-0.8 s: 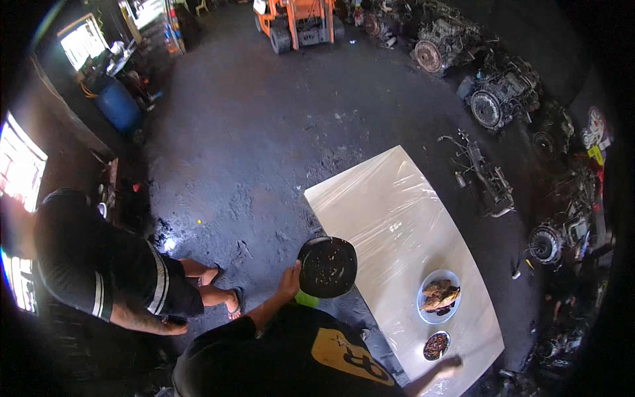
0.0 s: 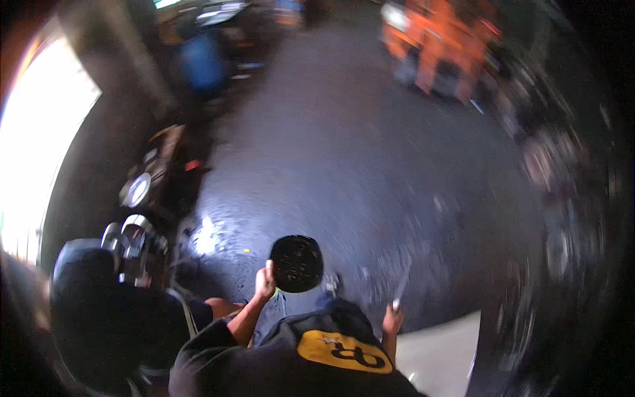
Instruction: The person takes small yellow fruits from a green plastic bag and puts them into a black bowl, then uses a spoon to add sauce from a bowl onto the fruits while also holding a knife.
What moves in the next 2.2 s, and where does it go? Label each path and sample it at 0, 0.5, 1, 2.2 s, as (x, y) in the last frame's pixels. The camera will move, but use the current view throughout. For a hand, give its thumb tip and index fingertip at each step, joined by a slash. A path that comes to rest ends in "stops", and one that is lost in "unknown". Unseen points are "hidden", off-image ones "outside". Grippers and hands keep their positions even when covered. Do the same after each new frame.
black bowl: (296, 263) (266, 146) (294, 65) (312, 23)
green plastic bag: (278, 294) (244, 183) (299, 83) (312, 27)
knife: (402, 285) (361, 147) hidden (362, 51)
left hand: (262, 265)/(262, 267) (250, 152)/(251, 162) (283, 68)/(289, 79) (309, 22)/(306, 25)
right hand: (378, 301)/(383, 300) (367, 165)/(370, 165) (361, 111)/(363, 114) (361, 48)/(364, 52)

